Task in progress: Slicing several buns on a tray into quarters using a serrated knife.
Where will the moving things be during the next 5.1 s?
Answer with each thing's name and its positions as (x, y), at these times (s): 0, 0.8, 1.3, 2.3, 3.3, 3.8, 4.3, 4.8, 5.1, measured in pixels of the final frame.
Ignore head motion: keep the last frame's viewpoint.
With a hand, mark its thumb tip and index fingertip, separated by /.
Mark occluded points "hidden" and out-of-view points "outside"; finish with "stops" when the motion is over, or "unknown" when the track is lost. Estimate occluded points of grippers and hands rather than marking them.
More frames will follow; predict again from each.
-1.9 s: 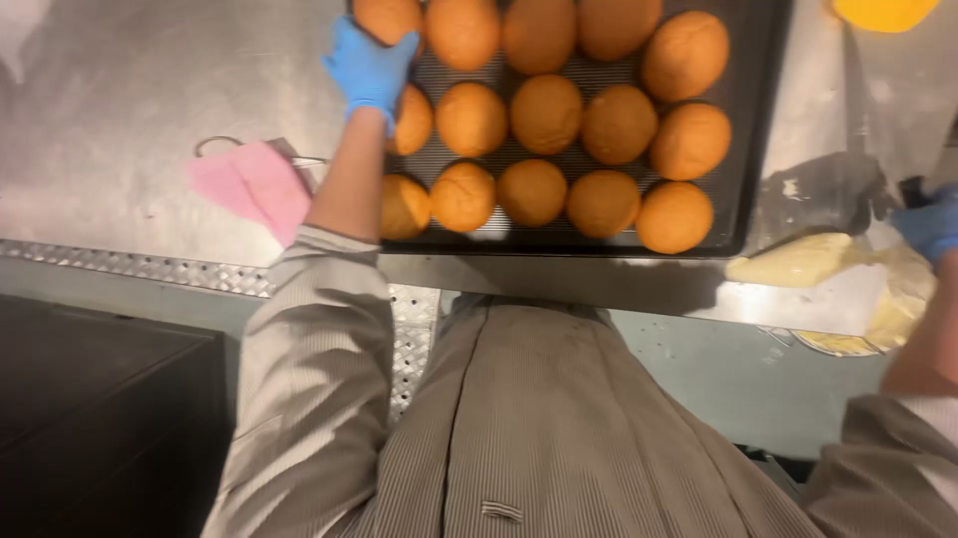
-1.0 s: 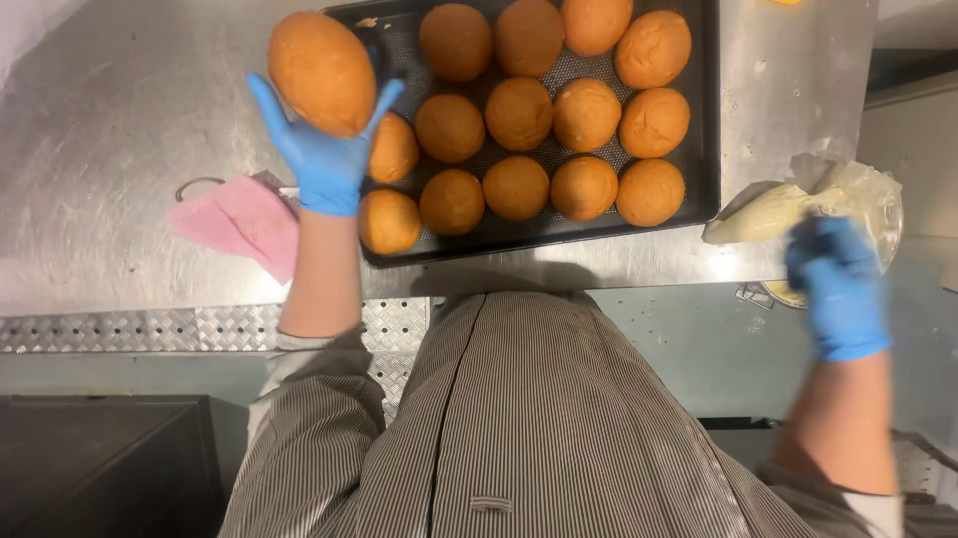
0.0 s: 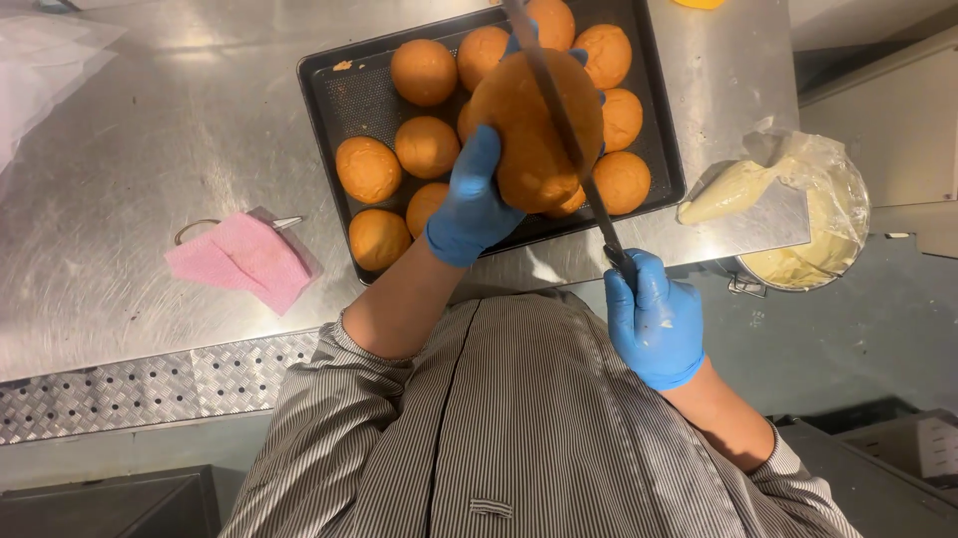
long serrated knife: (575, 149) (559, 151) (531, 134) (581, 133) (588, 182) (640, 107) (672, 95) (692, 122) (735, 127)
round golden bun: (536, 130) (569, 161) (567, 154) (571, 132) (570, 132) (619, 114) (672, 104) (715, 86) (764, 131)
left hand: (484, 138)/(546, 104) (520, 164)/(568, 141) (480, 98)/(581, 85) (508, 128)/(571, 112) (480, 103)/(563, 103) (550, 122)/(591, 85) (595, 80)/(638, 51) (642, 79)/(694, 70) (686, 118)/(738, 109)
right hand: (613, 274)/(621, 257) (606, 286)/(617, 277) (634, 280)/(642, 264) (635, 297)/(644, 283) (657, 281)/(666, 269) (648, 274)/(655, 248) (658, 274)/(669, 258) (680, 292)/(691, 279) (690, 290)/(704, 277)

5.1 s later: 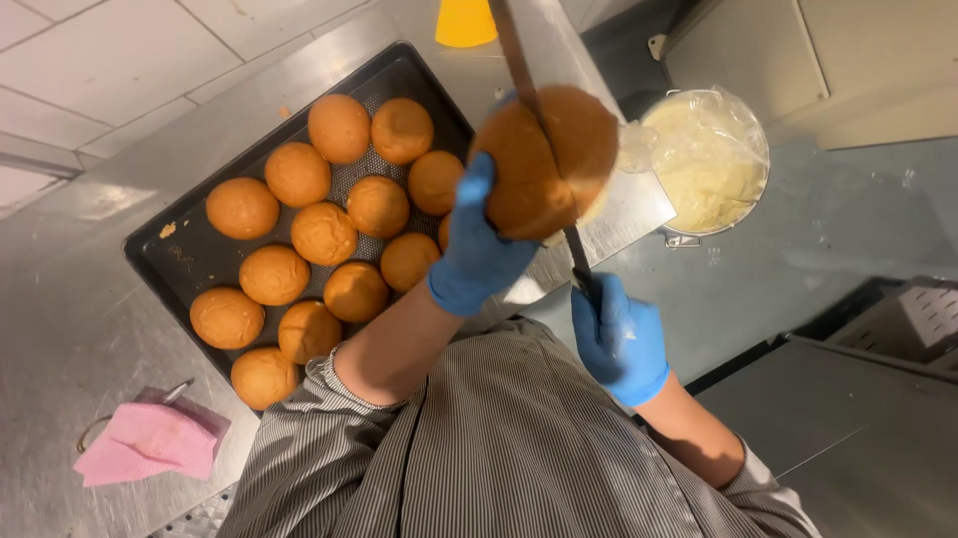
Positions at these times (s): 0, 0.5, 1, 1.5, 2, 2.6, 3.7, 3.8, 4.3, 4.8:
long serrated knife: (546, 142) (543, 222) (400, 207) (452, 177) (583, 167) (492, 162) (481, 204) (470, 182) (470, 185) (449, 220)
round golden bun: (543, 160) (512, 169) (246, 248) (144, 282) stops
round golden bun: (242, 208) (242, 208) (242, 208) (242, 208) (228, 187) (472, 166) (461, 203) (485, 226) (469, 206) (436, 213)
left hand: (480, 168)/(530, 135) (474, 172)/(477, 124) (215, 257)/(210, 240) (248, 238)/(182, 206) (246, 224)/(204, 171) (387, 120)/(484, 99) (415, 215)/(465, 174) (434, 232)/(480, 178) (417, 214)/(465, 173) (361, 196)/(441, 173)
right hand: (577, 303)/(583, 286) (566, 287)/(573, 276) (490, 303)/(487, 290) (517, 290)/(524, 277) (584, 298)/(578, 295) (553, 300)/(556, 276) (556, 325)/(558, 306) (548, 316)/(551, 300) (541, 311)/(548, 298) (551, 326)/(553, 310)

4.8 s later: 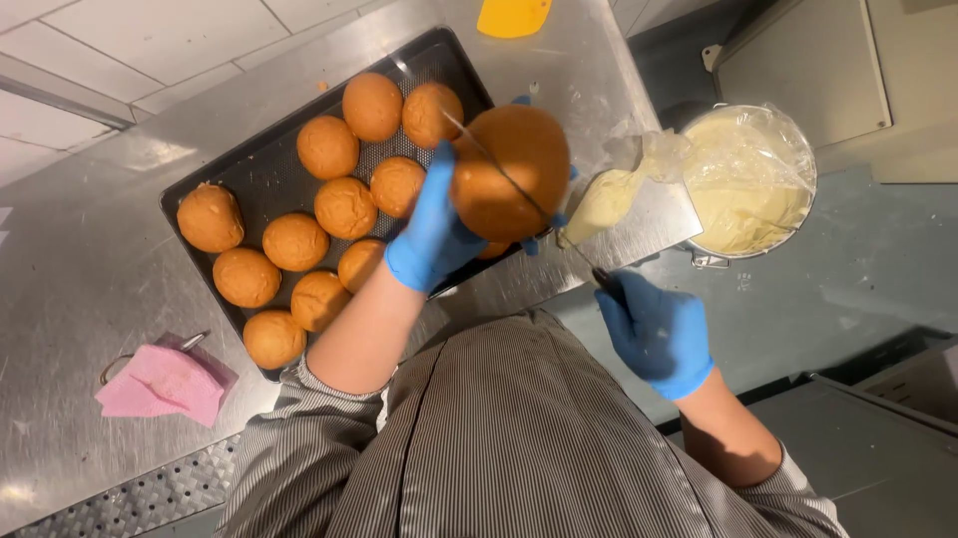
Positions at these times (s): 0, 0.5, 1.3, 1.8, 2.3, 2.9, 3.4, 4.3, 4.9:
long serrated knife: (515, 185) (529, 168) (541, 180) (540, 179) (525, 211) (545, 174) (566, 177) (435, 168) (462, 141)
round golden bun: (509, 172) (521, 175) (534, 177) (547, 196) (499, 180) (511, 182) (544, 191) (368, 186) (206, 177)
left hand: (439, 146)/(516, 136) (471, 171)/(530, 155) (477, 178)/(537, 160) (491, 197)/(543, 185) (405, 153)/(502, 142) (458, 159)/(508, 134) (491, 174)/(532, 154) (379, 186)/(390, 153) (273, 184)/(219, 151)
right hand: (602, 303)/(606, 288) (600, 305)/(606, 292) (613, 316)/(623, 303) (594, 308)/(601, 298) (600, 305)/(610, 292) (597, 308)/(596, 288) (587, 305)/(590, 293) (503, 272)/(514, 268) (524, 243)/(527, 250)

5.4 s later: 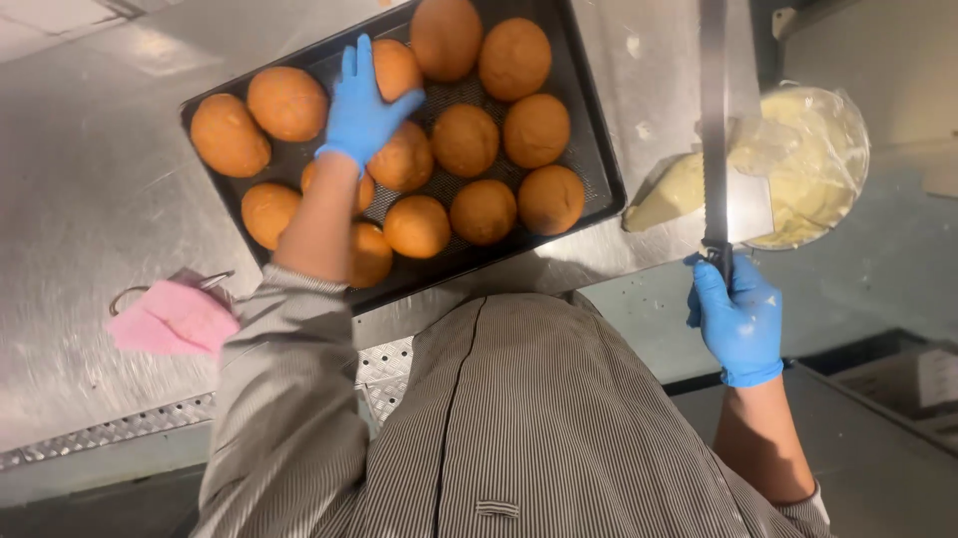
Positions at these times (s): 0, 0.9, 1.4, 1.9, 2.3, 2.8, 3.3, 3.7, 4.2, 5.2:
long serrated knife: (714, 134) (585, 144) (685, 131) (693, 128) (517, 142) (522, 169) (557, 148) (503, 166) (550, 168) (551, 164)
round golden bun: (392, 70) (458, 127) (362, 52) (430, 40) (494, 140) (502, 155) (558, 169) (536, 188) (544, 191) (558, 190)
left hand: (414, 102)/(362, 35) (378, 150)/(448, 95) (302, 57)/(355, 19) (370, 40)/(425, 5) (418, 152)/(494, 85) (440, 180)/(500, 139) (489, 189)/(568, 158) (457, 167)/(541, 144) (472, 201)/(546, 130) (484, 199)/(545, 160)
right hand: (702, 266)/(691, 267) (629, 282)/(616, 268) (681, 279)/(668, 263) (683, 293)/(665, 279) (601, 285)/(604, 267) (611, 305)/(618, 291) (605, 287)/(613, 276) (626, 294)/(634, 283) (632, 313)/(641, 302) (609, 295)/(618, 290)

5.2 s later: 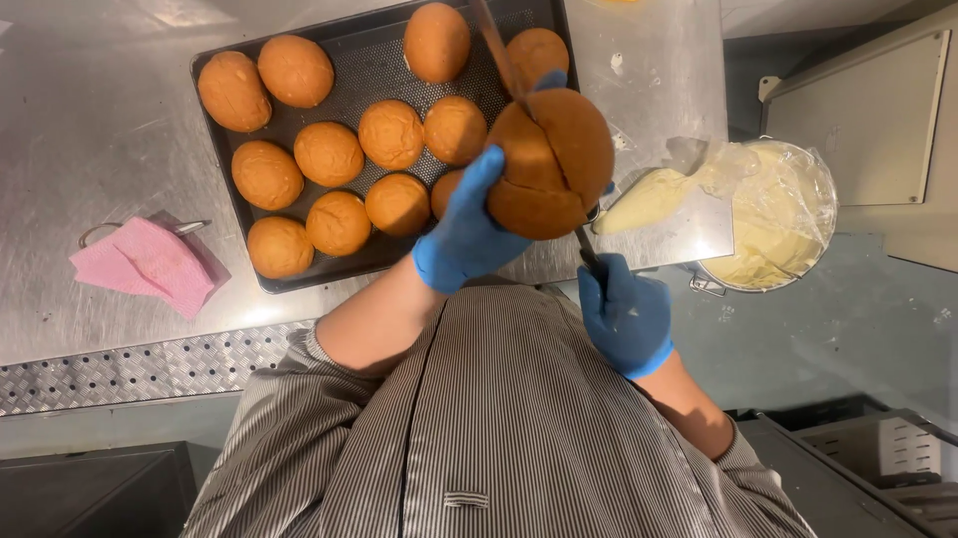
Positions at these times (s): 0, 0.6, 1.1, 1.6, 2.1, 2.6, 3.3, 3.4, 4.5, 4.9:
long serrated knife: (545, 142) (520, 185) (621, 136) (543, 138) (546, 145) (501, 120) (568, 83) (579, 82) (570, 151) (519, 137)
round golden bun: (548, 163) (497, 152) (493, 129) (504, 104) (519, 119) (499, 147) (345, 69) (328, 54) (346, 82) (346, 82)
round golden bun: (437, 42) (437, 42) (437, 42) (437, 42) (437, 42) (437, 42) (437, 42) (437, 42) (478, 179) (441, 156)
left hand: (480, 148)/(540, 130) (424, 146)/(490, 104) (422, 93)/(495, 65) (441, 92)/(510, 73) (462, 109)/(525, 92) (438, 140)/(496, 121) (337, 67)/(318, 33) (373, 67)/(349, 27) (461, 231)/(461, 127) (361, 159)/(438, 122)
right hand: (584, 273)/(593, 270) (615, 305)/(615, 268) (632, 281)/(628, 267) (583, 275)/(594, 263) (582, 286)/(595, 275) (549, 268)/(557, 258) (593, 216)/(601, 213) (599, 215)/(606, 212) (540, 163)/(540, 153) (547, 266)/(549, 255)

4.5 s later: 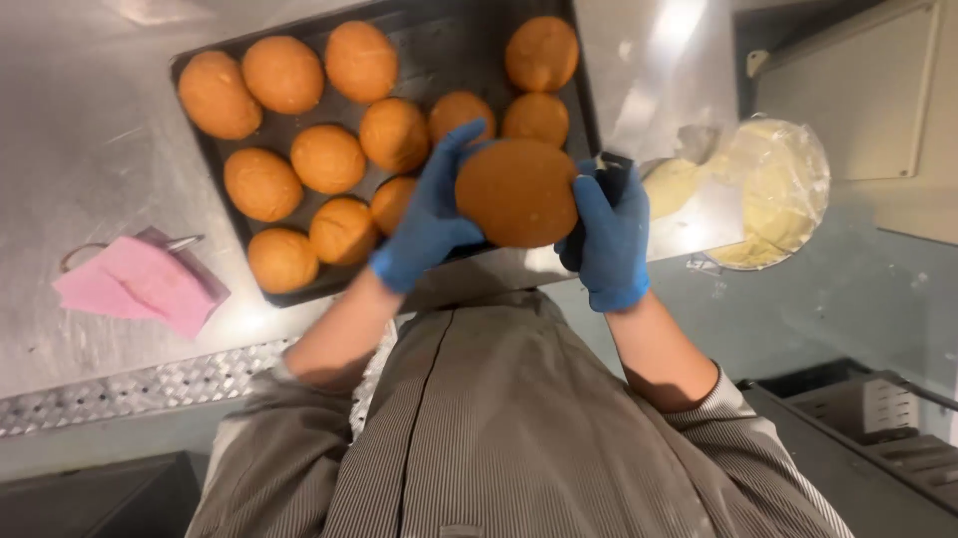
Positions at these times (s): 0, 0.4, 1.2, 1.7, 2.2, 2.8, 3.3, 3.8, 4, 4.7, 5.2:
long serrated knife: (614, 161) (562, 149) (520, 186) (511, 181) (514, 198) (534, 190) (513, 188) (493, 184) (548, 198) (539, 184) (544, 182)
round golden bun: (516, 193) (468, 193) (500, 237) (514, 239) (464, 209) (517, 252) (481, 218) (506, 245) (459, 244) (487, 196) (501, 225)
left hand: (500, 250)/(498, 136) (396, 176)/(476, 134) (449, 209)/(515, 174) (466, 215)/(520, 182) (399, 173)/(476, 149) (442, 209)/(509, 150) (426, 199)/(490, 150) (409, 194)/(514, 172) (399, 220)/(479, 151) (433, 170)/(503, 122) (447, 188)/(527, 145)
right hand: (581, 174)/(580, 162) (588, 284)/(589, 272) (577, 324)/(587, 319) (568, 306)/(580, 301) (600, 341)/(610, 334) (585, 329)/(596, 325) (581, 328)/(594, 327) (581, 317)/(595, 307) (615, 342)/(624, 325) (588, 346)/(595, 341) (582, 333)/(594, 327)

